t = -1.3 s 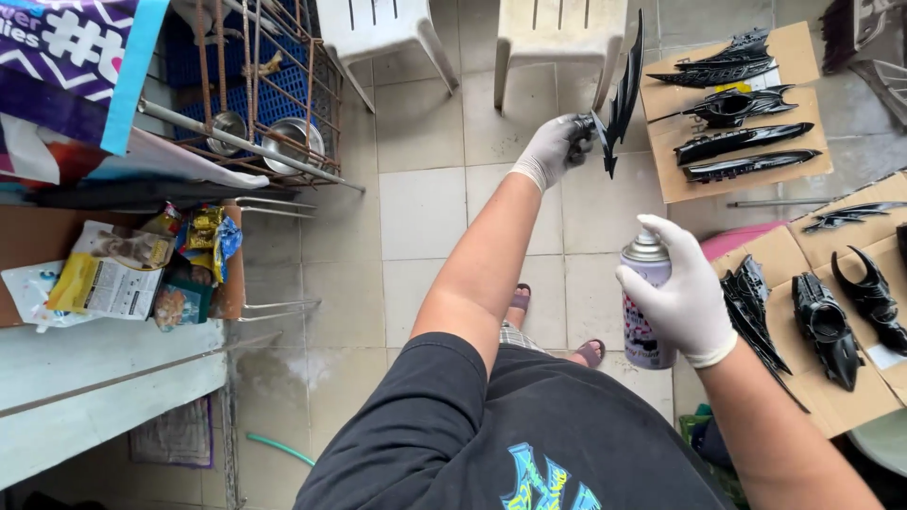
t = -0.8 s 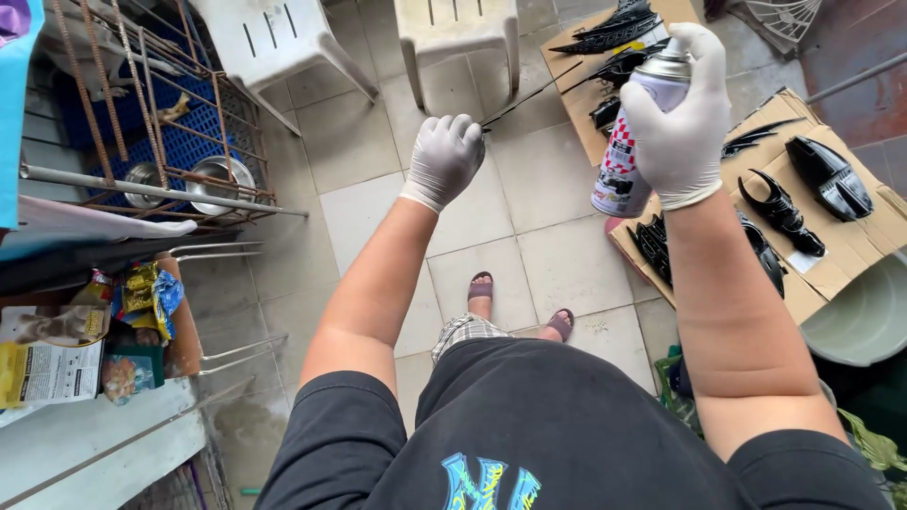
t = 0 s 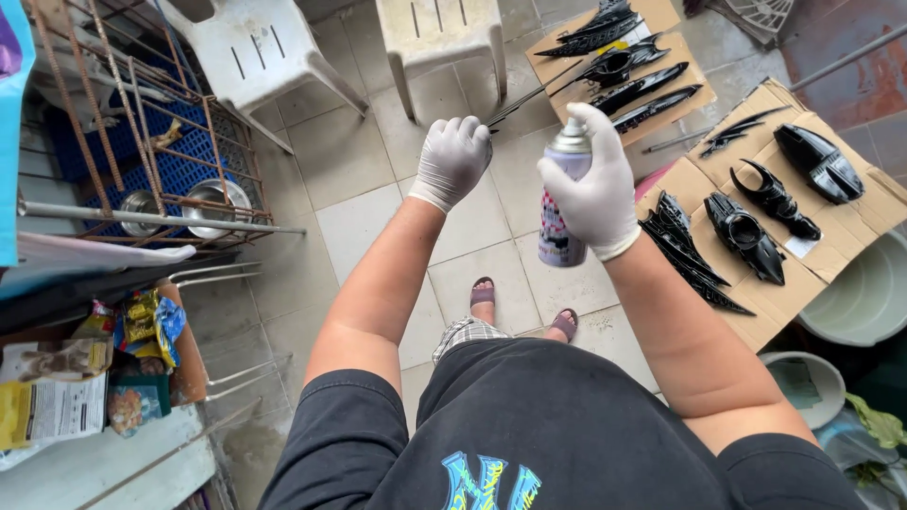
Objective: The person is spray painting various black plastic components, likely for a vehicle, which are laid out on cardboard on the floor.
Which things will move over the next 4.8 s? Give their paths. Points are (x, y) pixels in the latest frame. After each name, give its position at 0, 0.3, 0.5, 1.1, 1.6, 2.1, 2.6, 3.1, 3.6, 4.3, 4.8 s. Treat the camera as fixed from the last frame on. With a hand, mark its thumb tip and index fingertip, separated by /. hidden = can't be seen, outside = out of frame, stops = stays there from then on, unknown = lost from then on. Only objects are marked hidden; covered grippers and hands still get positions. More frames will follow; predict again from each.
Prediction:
black bat-wing shaped plastic piece: (527, 98) (493, 88) (471, 88) (331, 106) (322, 102) (351, 108) (575, 176) (785, 235) (837, 227) (817, 224) (841, 224)
spray paint can: (565, 195) (570, 240) (632, 289) (639, 308) (635, 304) (636, 299) (655, 356) (725, 424) (831, 477) (816, 461) (814, 460)
left hand: (482, 136)/(477, 143) (460, 119)/(461, 123) (445, 124)/(451, 124) (402, 129)/(391, 141) (389, 119)/(379, 135) (417, 136)/(406, 145) (547, 181)/(551, 187) (750, 224)/(742, 227) (801, 220)/(802, 218) (779, 219)/(782, 217) (808, 218)/(802, 222)
right hand: (535, 166)/(557, 110) (548, 215)/(578, 156) (623, 257)/(662, 215) (641, 277)/(680, 245) (635, 271)/(671, 236) (635, 266)/(672, 233) (651, 325)/(700, 306) (741, 395)/(780, 399) (851, 453)/(866, 455) (831, 438)/(840, 440) (828, 438)/(839, 439)

